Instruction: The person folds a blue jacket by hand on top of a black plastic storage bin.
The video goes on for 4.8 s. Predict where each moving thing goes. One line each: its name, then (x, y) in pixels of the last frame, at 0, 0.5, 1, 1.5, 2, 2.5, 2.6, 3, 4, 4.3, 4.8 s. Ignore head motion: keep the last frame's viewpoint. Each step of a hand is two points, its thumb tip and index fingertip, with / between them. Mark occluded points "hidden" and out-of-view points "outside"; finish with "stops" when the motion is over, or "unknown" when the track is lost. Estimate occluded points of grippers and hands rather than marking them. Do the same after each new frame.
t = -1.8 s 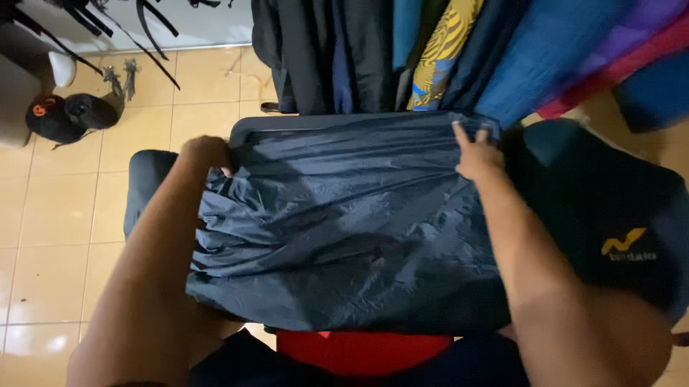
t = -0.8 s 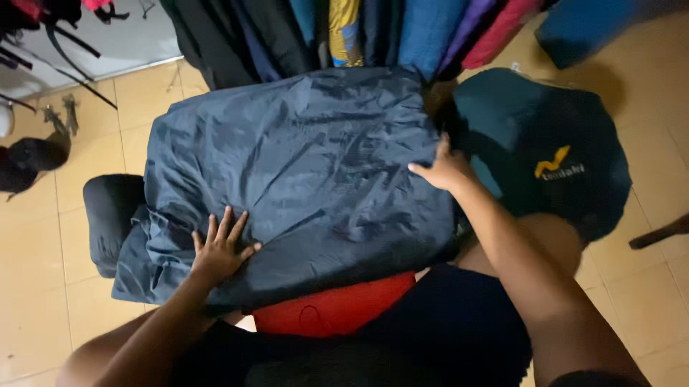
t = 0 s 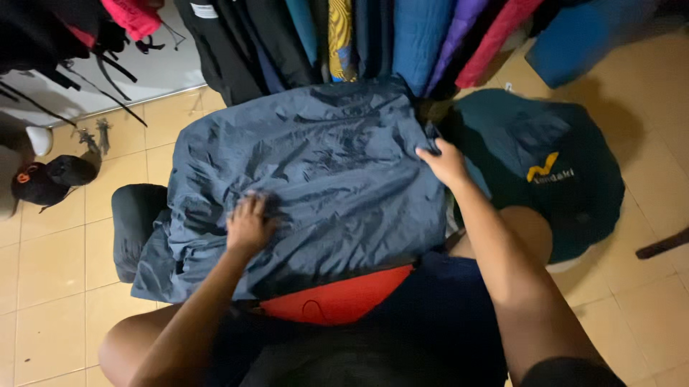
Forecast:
blue-grey nylon jacket: (307, 191) (303, 188) (305, 186) (308, 189) (308, 183) (305, 184) (299, 181) (301, 181) (310, 170) stops
left hand: (273, 223)/(264, 193) (298, 244)/(296, 223) (296, 244)/(296, 220) (297, 243)/(295, 221) (297, 241)/(295, 220) (324, 195)/(323, 186) (361, 167)/(365, 159) (401, 136)/(400, 137) (401, 174)/(402, 160) (366, 174)/(362, 178) (395, 155)/(390, 151)
right hand: (418, 149)/(432, 151) (416, 163)/(436, 154) (412, 164)/(421, 165) (378, 171)/(377, 164) (422, 156)/(437, 154) (393, 187)/(401, 190) (384, 211)/(398, 203) (421, 202)/(431, 181) (427, 183)/(440, 156) (415, 189)/(419, 183) (392, 177)/(391, 180)

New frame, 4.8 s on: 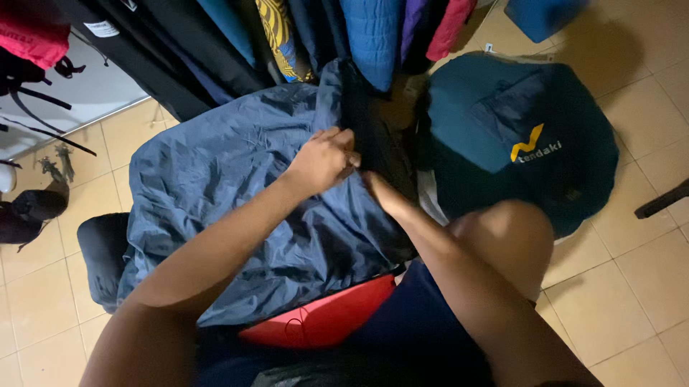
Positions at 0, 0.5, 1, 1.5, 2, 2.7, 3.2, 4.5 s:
left hand: (353, 167)/(346, 163) (367, 163)/(365, 161) (386, 105)/(393, 99) (362, 177)/(372, 164) (253, 283)/(245, 253) (184, 279)/(174, 261) (172, 265)/(164, 265) (302, 194)/(300, 193)
right hand: (363, 179)/(365, 180) (381, 174)/(398, 160) (415, 151)/(416, 145) (386, 200)/(401, 187) (393, 170)/(417, 149) (415, 139)/(432, 119) (380, 208)/(380, 196) (419, 241)/(411, 240)

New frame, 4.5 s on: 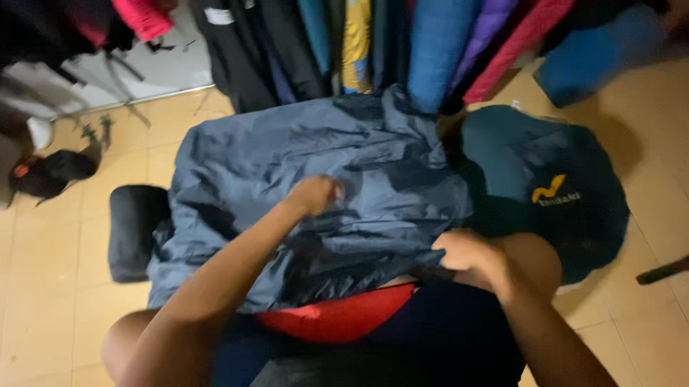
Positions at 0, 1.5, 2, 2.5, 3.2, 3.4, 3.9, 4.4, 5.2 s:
blue-grey nylon jacket: (314, 193) (339, 175) (345, 174) (333, 173) (327, 174) (324, 175) (301, 179) (284, 189) (265, 183)
left hand: (337, 199)/(335, 199) (395, 75)/(397, 58) (412, 127)/(426, 127) (441, 154)/(446, 155) (438, 215)/(451, 209) (402, 237)/(404, 225) (237, 260)/(243, 240) (200, 262)/(184, 257) (157, 283)/(139, 278)
right hand: (445, 259)/(436, 258) (451, 272)/(455, 277) (450, 276)/(452, 278) (447, 269)/(449, 270) (452, 264)/(447, 253) (457, 247)/(455, 241) (458, 194)/(458, 185) (319, 209)/(315, 196) (204, 239)/(195, 237)

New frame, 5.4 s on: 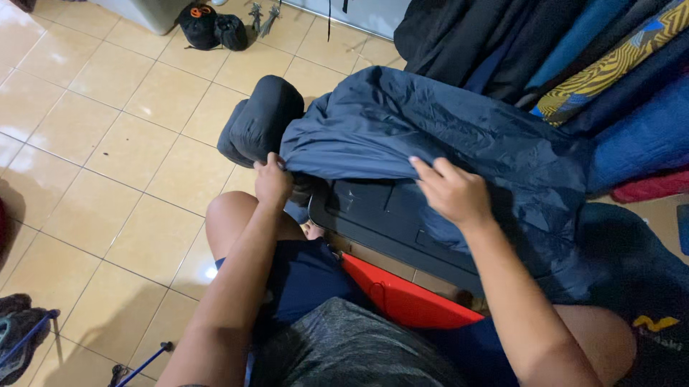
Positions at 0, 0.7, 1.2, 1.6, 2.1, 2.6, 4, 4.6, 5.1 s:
blue-grey nylon jacket: (447, 156) (455, 175) (460, 170) (427, 174) (444, 179) (438, 173) (457, 169) (462, 168) (447, 175)
left hand: (288, 178)/(281, 165) (360, 198)/(354, 186) (288, 178)/(284, 171) (319, 160)/(317, 167) (304, 137)/(282, 142) (243, 101)/(251, 107) (346, 237)/(318, 222) (301, 119)/(283, 111) (295, 161)/(292, 147)
right hand: (419, 180)/(414, 165) (370, 196)/(366, 165) (415, 141)/(401, 118) (401, 257)/(411, 229) (360, 205)/(354, 205) (400, 206)/(402, 184) (520, 267)/(532, 230) (607, 231)/(626, 213) (566, 252)/(571, 237)

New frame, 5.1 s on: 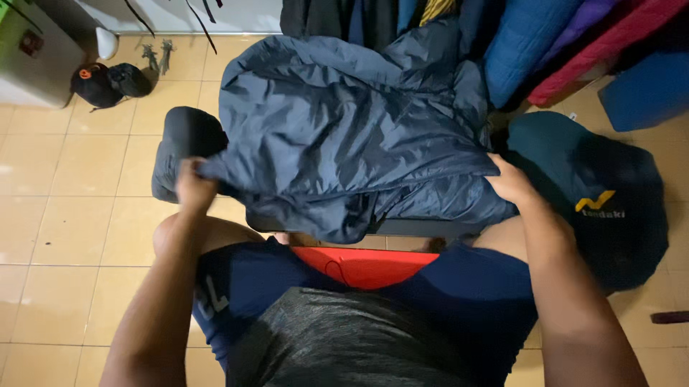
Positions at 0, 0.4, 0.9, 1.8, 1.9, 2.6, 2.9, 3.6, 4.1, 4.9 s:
blue-grey nylon jacket: (355, 140) (347, 132) (348, 134) (344, 146) (344, 146) (349, 47) (373, 130) (371, 141) (370, 143) (375, 141)
left hand: (216, 180)/(207, 168) (171, 164)/(183, 170) (143, 186)/(141, 175) (158, 194)/(159, 185) (161, 198)/(162, 188) (110, 115)/(106, 100) (207, 212)/(215, 206) (236, 193)/(222, 200) (235, 192)/(217, 198) (231, 181)/(210, 200)
right hand: (481, 169)/(484, 154) (501, 149)/(496, 136) (519, 168)/(513, 145) (479, 212)/(484, 200) (472, 238)/(472, 205) (580, 96)/(586, 54) (518, 207)/(501, 195) (497, 213)/(506, 201) (498, 203)/(507, 197) (531, 187)/(534, 188)

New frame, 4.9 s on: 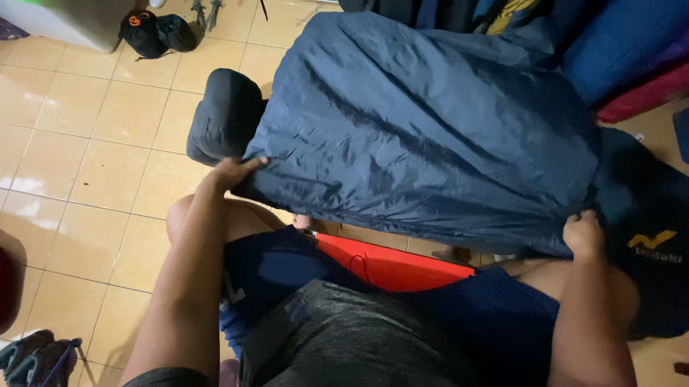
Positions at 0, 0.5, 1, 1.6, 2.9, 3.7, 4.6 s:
blue-grey nylon jacket: (420, 138) (421, 140) (412, 128) (403, 130) (406, 139) (403, 139) (395, 135)
left hand: (265, 157)/(241, 171) (276, 151)/(253, 134) (286, 121)/(277, 119) (282, 114)/(276, 113) (263, 117)/(251, 115) (279, 120)/(254, 112) (376, 120)/(374, 93)
right hand: (580, 214)/(582, 214) (584, 193)/(599, 187) (558, 102)/(568, 93) (527, 76)/(531, 79) (540, 122)/(549, 114) (572, 143)/(568, 121) (539, 123)/(540, 105)

